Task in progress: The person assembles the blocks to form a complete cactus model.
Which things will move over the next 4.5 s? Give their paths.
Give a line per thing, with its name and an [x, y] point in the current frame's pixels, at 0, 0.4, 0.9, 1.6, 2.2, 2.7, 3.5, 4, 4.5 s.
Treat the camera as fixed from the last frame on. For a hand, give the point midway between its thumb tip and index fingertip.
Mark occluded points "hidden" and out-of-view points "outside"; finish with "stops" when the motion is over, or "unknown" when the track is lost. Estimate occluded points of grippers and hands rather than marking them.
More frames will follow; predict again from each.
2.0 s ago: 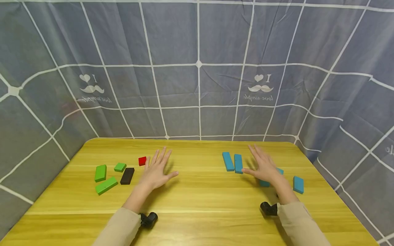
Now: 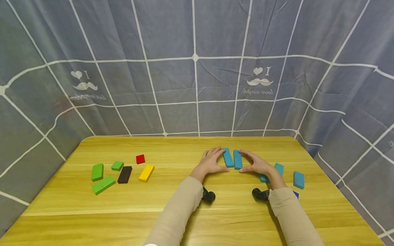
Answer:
long light blue block: [228, 158] [228, 158] [226, 157] [215, 175] [206, 209] [207, 222] [207, 226] stops
long light blue block: [238, 159] [238, 159] [238, 159] [238, 159] [238, 159] [238, 159] [237, 159] [227, 162] [213, 177]

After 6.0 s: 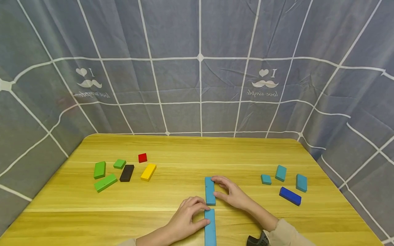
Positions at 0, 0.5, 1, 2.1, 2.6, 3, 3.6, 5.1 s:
small square light blue block: [266, 179] [266, 179] [266, 179] [266, 179] [266, 179] [266, 179] [258, 176] [209, 176]
right hand: [210, 187] [209, 189] [208, 191] [221, 179] [261, 174] [267, 179] [258, 176] [209, 174]

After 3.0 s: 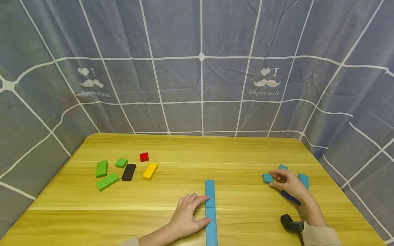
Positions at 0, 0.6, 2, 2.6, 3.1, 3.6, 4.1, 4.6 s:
small square light blue block: [268, 178] [260, 175] [210, 175] stops
right hand: [268, 178] [259, 175] [211, 173] [209, 175] [213, 171] [252, 171] [287, 188] [296, 199]

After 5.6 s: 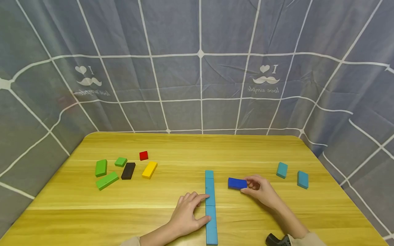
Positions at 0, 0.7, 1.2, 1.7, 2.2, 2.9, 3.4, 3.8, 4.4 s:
dark blue block: [238, 184] [224, 187] stops
medium light blue block: [303, 180] [303, 180] [303, 180] [303, 180] [303, 180] [303, 180] [303, 177] [284, 163] [247, 167]
right hand: [240, 186] [227, 189] [226, 191] [234, 180] [277, 165] [303, 178] [303, 178] [284, 163] [245, 167]

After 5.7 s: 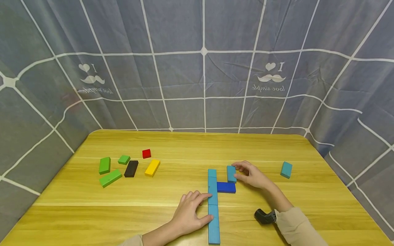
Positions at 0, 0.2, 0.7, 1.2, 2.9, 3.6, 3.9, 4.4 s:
medium light blue block: [286, 169] [286, 169] [286, 169] [286, 169] [286, 169] [250, 159] [238, 158] [230, 158]
right hand: [231, 171] [232, 172] [231, 173] [231, 173] [286, 170] [251, 159] [238, 159] [229, 158]

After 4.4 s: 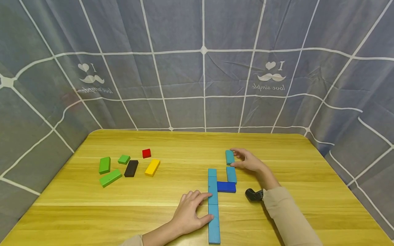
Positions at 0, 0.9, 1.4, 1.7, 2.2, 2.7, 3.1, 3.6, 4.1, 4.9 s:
yellow block: [153, 167] [153, 167] [153, 167] [153, 167] [153, 167] [153, 167] [153, 167] [153, 167] [153, 167] [194, 156]
left hand: [212, 206] [211, 206] [211, 206] [212, 206] [212, 207] [210, 201] [172, 170] [149, 167] [150, 167] [191, 156]
right hand: [229, 158] [229, 157] [229, 158] [231, 156] [231, 168] stops

